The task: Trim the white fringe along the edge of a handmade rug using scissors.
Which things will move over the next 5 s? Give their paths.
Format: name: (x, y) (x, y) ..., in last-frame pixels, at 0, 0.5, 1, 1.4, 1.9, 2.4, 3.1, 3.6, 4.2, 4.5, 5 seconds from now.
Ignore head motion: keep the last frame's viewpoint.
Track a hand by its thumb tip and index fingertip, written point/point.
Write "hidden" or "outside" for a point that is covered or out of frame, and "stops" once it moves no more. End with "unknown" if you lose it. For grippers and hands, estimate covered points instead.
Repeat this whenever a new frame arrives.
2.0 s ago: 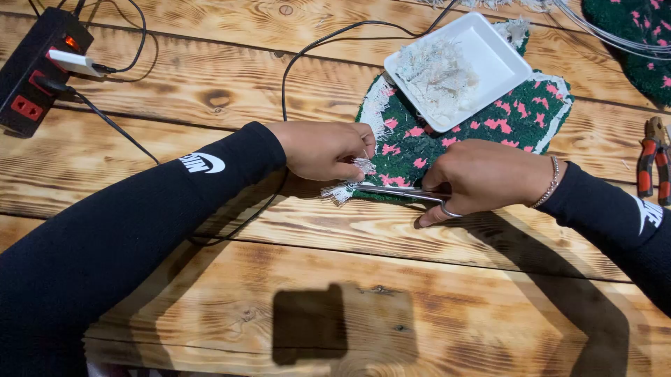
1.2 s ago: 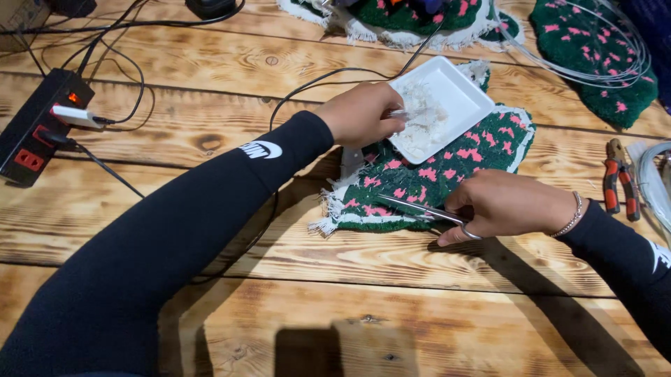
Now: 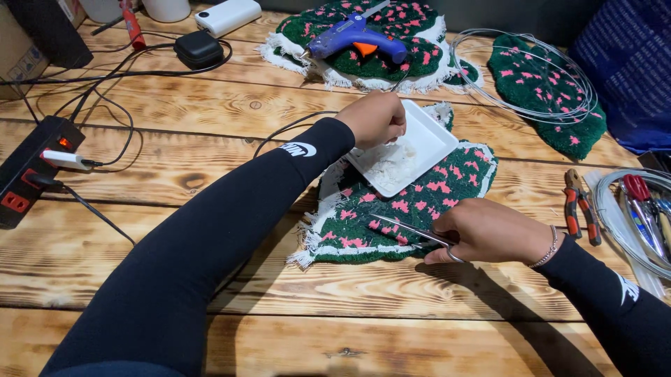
metal scissors: (425, 235) (431, 229) (432, 230) (435, 229) (438, 218) (438, 216) (439, 210) (438, 207) (444, 183) stops
left hand: (399, 132)/(393, 136) (363, 181)/(350, 175) (374, 153)/(370, 152) (384, 133)/(402, 117) (361, 195)/(349, 184) (348, 185)/(344, 190) (345, 181)/(340, 184) (351, 197)/(346, 195) (381, 143)/(374, 143) (357, 162)/(349, 157) (337, 190)/(338, 184)
right hand: (427, 263)/(452, 245) (432, 262)/(464, 242) (432, 262)/(463, 243) (434, 260)/(461, 243) (436, 248)/(467, 233) (436, 249)/(459, 232) (434, 244)/(467, 234) (432, 239)/(466, 233) (435, 217)/(478, 215) stops

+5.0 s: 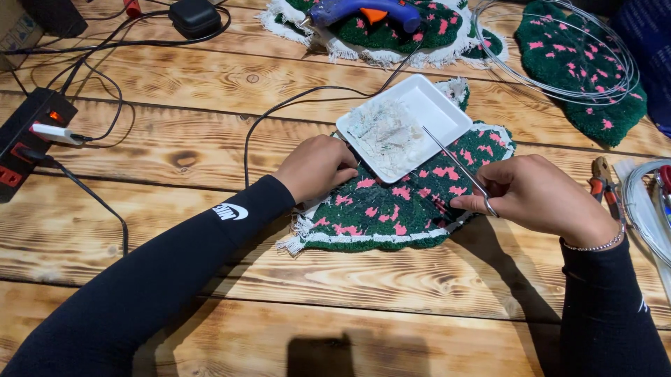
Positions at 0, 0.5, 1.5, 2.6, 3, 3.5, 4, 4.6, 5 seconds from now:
metal scissors: (463, 170) (461, 169) (461, 165) (461, 170) (463, 172) (463, 172) (471, 169) (479, 161) (481, 160)
left hand: (352, 175)/(353, 169) (358, 179)/(360, 169) (345, 162)/(338, 162) (350, 131)/(341, 136) (382, 110)/(383, 110) (383, 119)/(374, 117) (397, 176)/(399, 168) (411, 162)/(417, 157) (412, 135)/(411, 134)

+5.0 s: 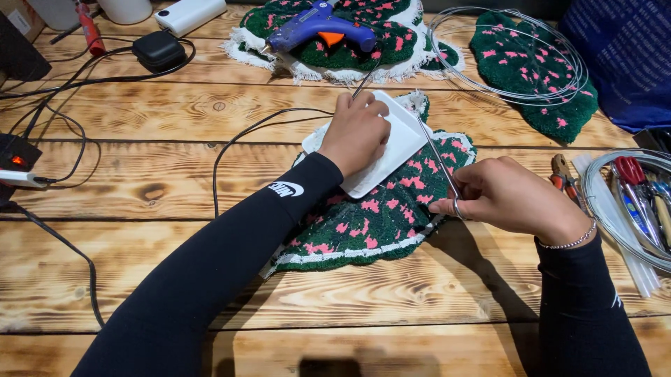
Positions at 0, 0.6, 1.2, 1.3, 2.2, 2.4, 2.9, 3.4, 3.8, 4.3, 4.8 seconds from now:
metal scissors: (443, 168) (443, 168) (447, 166) (443, 166) (378, 220) (379, 225) (384, 219) (450, 207) (473, 195) (389, 140) (466, 210)
green and pink leaf-shaped rug: (377, 199) (377, 199) (377, 199) (377, 199) (377, 199) (377, 199) (380, 206) (416, 217) (425, 227) (333, 182) (312, 182)
white foam tray: (371, 143) (371, 143) (371, 143) (371, 143) (371, 143) (371, 143) (371, 143) (385, 163) (369, 204) (275, 211) (262, 213)
left hand: (380, 146)/(379, 145) (365, 184)/(364, 182) (369, 136)/(362, 135) (355, 152)/(350, 147) (300, 259)/(307, 238) (295, 256)/(305, 245) (285, 238)/(301, 230) (345, 281)/(353, 274) (442, 343)/(444, 328) (420, 261)/(423, 240) (423, 240)/(418, 229)
right hand: (428, 214)/(469, 204) (429, 213)/(467, 202) (432, 211)/(474, 203) (430, 211)/(464, 203) (392, 255)/(392, 228) (391, 262)/(396, 236) (392, 252)/(408, 236) (443, 237)/(462, 243) (467, 219)/(482, 225) (385, 166)/(406, 171) (478, 240)/(484, 218)

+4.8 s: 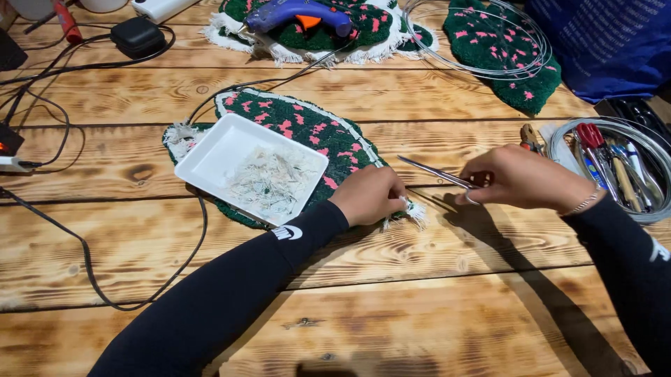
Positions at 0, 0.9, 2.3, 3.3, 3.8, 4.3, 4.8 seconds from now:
metal scissors: (446, 176) (452, 216) (448, 219) (446, 220) (443, 218) (442, 219) (438, 215)
left hand: (405, 207)/(401, 197) (395, 206)/(387, 202) (397, 200)/(392, 195) (399, 197)/(392, 194) (398, 195)/(390, 194) (388, 201)/(390, 193) (393, 196)/(387, 190)
right hand: (456, 203)/(462, 183) (467, 255)/(468, 230) (452, 259)/(466, 236) (448, 253)/(466, 235) (444, 253)/(463, 232) (444, 251)/(467, 232) (441, 243)/(463, 229)

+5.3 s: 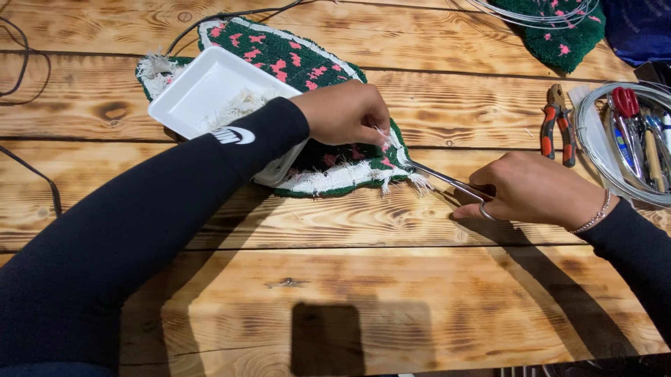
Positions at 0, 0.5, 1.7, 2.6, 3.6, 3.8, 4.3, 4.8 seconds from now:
metal scissors: (457, 184) (455, 185) (453, 187) (451, 189) (450, 179) (450, 179) (450, 179) (448, 174)
small tuft of white fringe: (386, 136) (293, 108) hidden hidden hidden hidden hidden hidden
left hand: (384, 146)/(377, 139) (284, 111)/(290, 99) (386, 164)/(388, 160) (394, 177)/(389, 161) (395, 166)/(385, 161) stops
right hand: (455, 220)/(488, 205) (452, 218)/(476, 201) (457, 221)/(490, 201) (455, 223)/(467, 201) (453, 215)/(451, 191) (452, 213)/(451, 189) (454, 211)/(457, 187) (458, 201)/(466, 179)

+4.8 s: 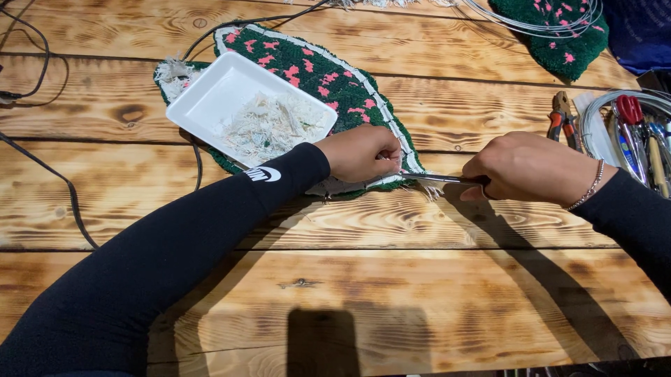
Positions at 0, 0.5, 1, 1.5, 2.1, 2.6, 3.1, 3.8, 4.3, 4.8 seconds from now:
right hand: (461, 206)/(469, 184) (463, 204)/(471, 183) (460, 212)/(471, 186) (469, 193)/(480, 177) (463, 202)/(466, 178) (461, 204)/(459, 179) (458, 210)/(454, 185) (456, 211)/(452, 191) (453, 216)/(445, 195) (452, 210)/(448, 188)

